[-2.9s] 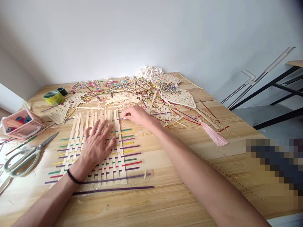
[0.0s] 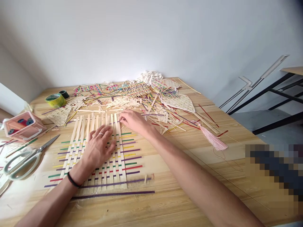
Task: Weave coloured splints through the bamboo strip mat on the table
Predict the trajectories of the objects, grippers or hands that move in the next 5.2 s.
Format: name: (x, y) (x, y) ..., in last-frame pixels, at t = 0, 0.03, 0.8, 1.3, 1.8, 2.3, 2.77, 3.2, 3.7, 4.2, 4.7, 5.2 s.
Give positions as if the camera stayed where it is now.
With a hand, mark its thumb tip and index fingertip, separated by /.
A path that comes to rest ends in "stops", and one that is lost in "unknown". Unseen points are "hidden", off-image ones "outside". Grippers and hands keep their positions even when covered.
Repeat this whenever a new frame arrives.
thin purple splint: (142, 116) (142, 116) (142, 119) (143, 118) (140, 111) (141, 113) (142, 116) (143, 121) (141, 124) stops
right hand: (121, 120)/(121, 122) (121, 120)/(121, 122) (125, 123)/(122, 123) (135, 122)/(130, 120) (137, 113)/(129, 114) (136, 118)/(132, 119) (136, 120)/(133, 122) (135, 125)/(133, 124) (126, 119)/(124, 121) (113, 117)/(107, 116) (112, 118)/(107, 118) (110, 113)/(107, 115)

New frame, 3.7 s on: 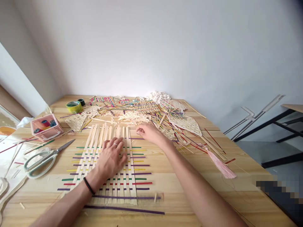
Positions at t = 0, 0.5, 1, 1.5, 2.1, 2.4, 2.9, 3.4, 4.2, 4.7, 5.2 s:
right hand: (138, 133)/(136, 134) (125, 128)/(119, 127) (124, 129)/(119, 128) (124, 124)/(121, 126) (121, 125)/(120, 123) (121, 125)/(121, 123) (122, 125)/(121, 123) (136, 138)/(134, 135) (135, 138)/(133, 138) stops

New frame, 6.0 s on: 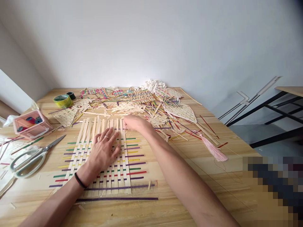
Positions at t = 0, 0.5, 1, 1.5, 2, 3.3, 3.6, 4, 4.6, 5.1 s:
thin purple splint: (144, 129) (143, 128) (143, 125) (141, 127) (141, 128) (136, 127) stops
left hand: (119, 144)/(119, 133) (117, 143)/(118, 130) (109, 136)/(113, 129) (108, 137)/(112, 132) (105, 137)/(111, 132) (110, 117)/(113, 116) (110, 115)/(112, 114) (107, 114)/(109, 111) stops

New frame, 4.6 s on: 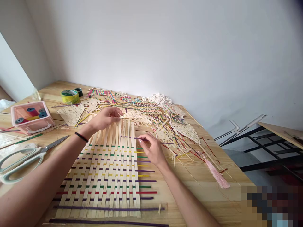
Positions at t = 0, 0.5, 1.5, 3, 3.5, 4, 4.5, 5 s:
thin purple splint: (147, 140) (147, 140) (144, 139) (144, 139) (143, 138) (142, 139) stops
left hand: (122, 119)/(122, 116) (123, 118)/(123, 116) (118, 126)/(123, 121) (116, 121)/(117, 121) (118, 120)/(117, 122) (118, 121)/(119, 119) (120, 122)/(120, 120) (122, 127)/(120, 126)

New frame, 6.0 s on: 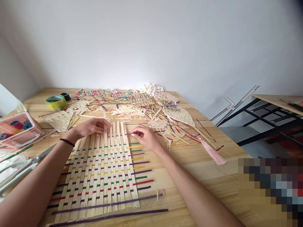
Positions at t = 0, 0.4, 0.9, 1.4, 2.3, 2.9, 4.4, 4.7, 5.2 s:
left hand: (108, 133)/(111, 128) (109, 133)/(111, 128) (109, 133)/(111, 128) (110, 133)/(111, 128) (106, 118)/(104, 122) (105, 117)/(102, 121) (101, 119)/(100, 115) (102, 121)/(102, 118) (102, 122)/(102, 118)

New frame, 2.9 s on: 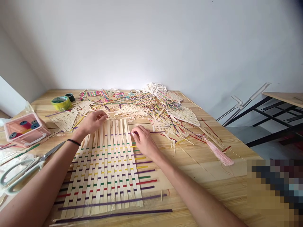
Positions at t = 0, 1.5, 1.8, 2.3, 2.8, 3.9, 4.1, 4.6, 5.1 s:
left hand: (108, 116)/(106, 120) (105, 118)/(104, 114) (106, 120)/(105, 117) (105, 122)/(106, 118) (108, 125)/(109, 122) (110, 128)/(110, 126) stops

